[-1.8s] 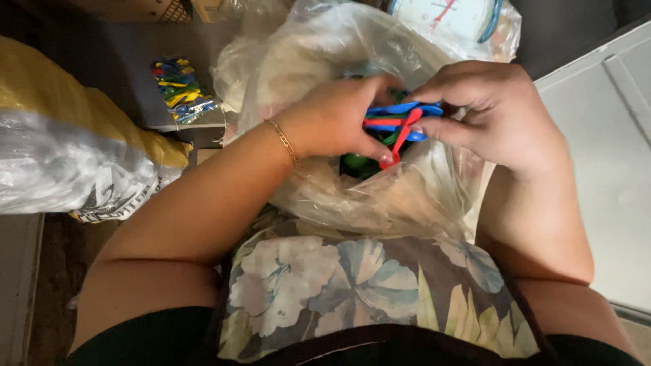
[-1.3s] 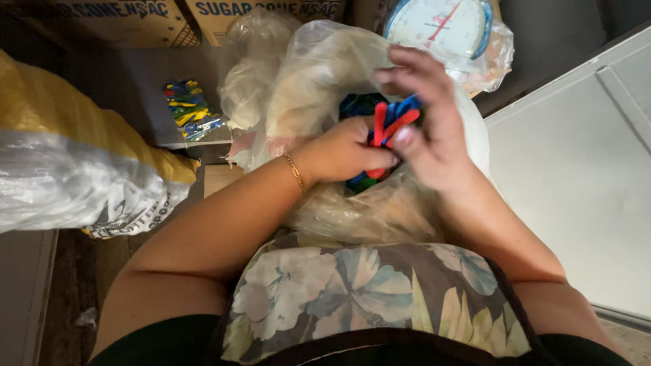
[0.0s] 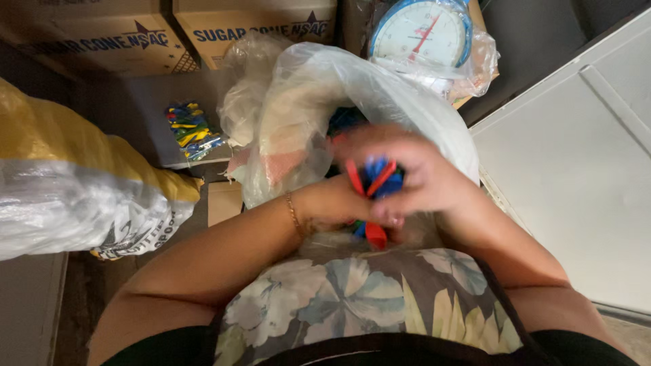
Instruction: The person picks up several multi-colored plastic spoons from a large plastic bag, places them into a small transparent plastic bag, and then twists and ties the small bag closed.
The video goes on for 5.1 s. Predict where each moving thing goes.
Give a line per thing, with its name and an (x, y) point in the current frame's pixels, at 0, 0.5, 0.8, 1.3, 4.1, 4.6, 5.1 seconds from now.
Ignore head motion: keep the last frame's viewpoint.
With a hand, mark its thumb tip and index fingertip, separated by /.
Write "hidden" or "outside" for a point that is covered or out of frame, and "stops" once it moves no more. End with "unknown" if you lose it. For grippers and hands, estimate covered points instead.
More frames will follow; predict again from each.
bunch of colorful plastic spoons: (374, 193) (371, 198) (388, 209) (417, 182) hidden hidden hidden
left hand: (392, 219)/(401, 206) (392, 248)/(396, 238) (384, 250)/(398, 234) (399, 215)/(412, 186) outside (417, 65)/(418, 9) (381, 158)/(335, 75)
right hand: (373, 216)/(347, 165) (362, 178)/(341, 150) (372, 210)/(375, 199) (392, 220)/(380, 153) (448, 12)/outside unknown

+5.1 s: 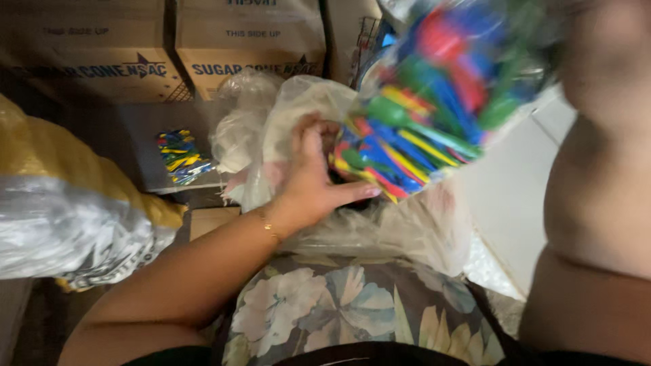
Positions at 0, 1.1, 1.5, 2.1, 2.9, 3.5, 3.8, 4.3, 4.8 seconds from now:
small transparent bag of colorful spoons: (432, 107) (403, 216) (404, 212) (399, 211) (391, 173) (397, 177) (407, 179) (390, 185) (379, 198)
left hand: (376, 188)/(335, 113) (360, 232)/(374, 227) (364, 235)/(382, 221) (372, 219)/(379, 219) (393, 130)/(385, 119) (378, 146)/(378, 112) (415, 177)/(407, 140) (407, 191)/(390, 161) (350, 178)/(304, 176)
right hand: (450, 51)/(447, 38) (431, 210)/(422, 200) (402, 115)/(399, 103) (393, 120)/(389, 104) (481, 150)/(491, 141) (476, 172)/(484, 160) (467, 139)/(481, 129) (442, 171)/(438, 158) (439, 196)/(430, 195)

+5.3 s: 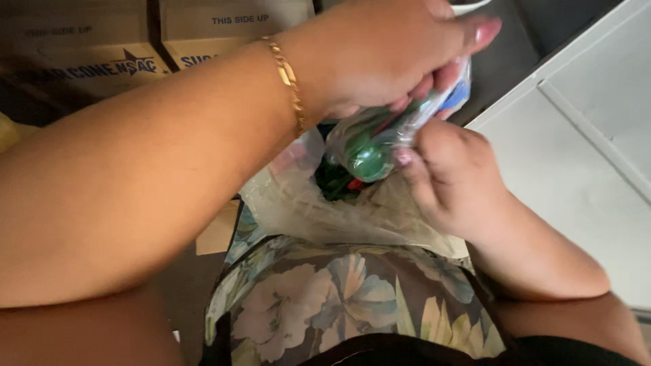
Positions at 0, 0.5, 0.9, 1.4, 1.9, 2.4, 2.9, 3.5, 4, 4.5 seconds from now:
small transparent bag of colorful spoons: (378, 140) (358, 172) (365, 186) (372, 180) (363, 181) (361, 177) (359, 165) (379, 170) (392, 149) (358, 150)
left hand: (475, 18)/(432, 75) (363, 87)/(379, 102) (395, 137)/(405, 143) (390, 158)/(396, 161) (381, 140)/(364, 138) (380, 146)/(380, 145) (352, 128)/(341, 126) (435, 80)/(421, 93) (424, 62)/(424, 57) (371, 92)/(360, 89)
right hand: (407, 153)/(415, 157) (403, 174)/(414, 168) (410, 172)/(422, 169) (401, 147)/(405, 121) (387, 140)/(390, 121) (393, 142)/(392, 124) (397, 175)/(396, 166) (393, 134)/(401, 114) (450, 23)/(466, 26) (380, 92)/(391, 78)

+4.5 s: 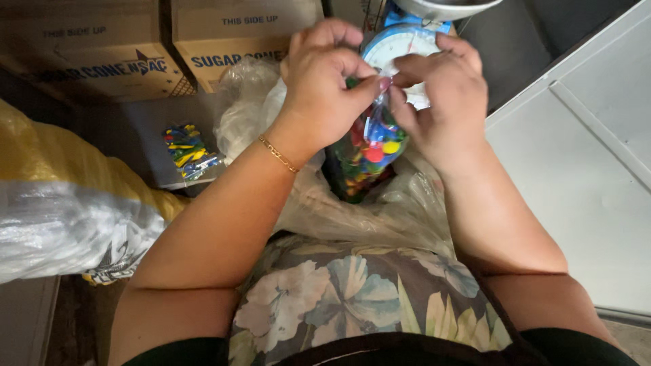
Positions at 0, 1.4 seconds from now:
left hand: (383, 85)/(372, 82) (380, 111)/(376, 102)
right hand: (392, 85)/(405, 70) (401, 114)/(406, 115)

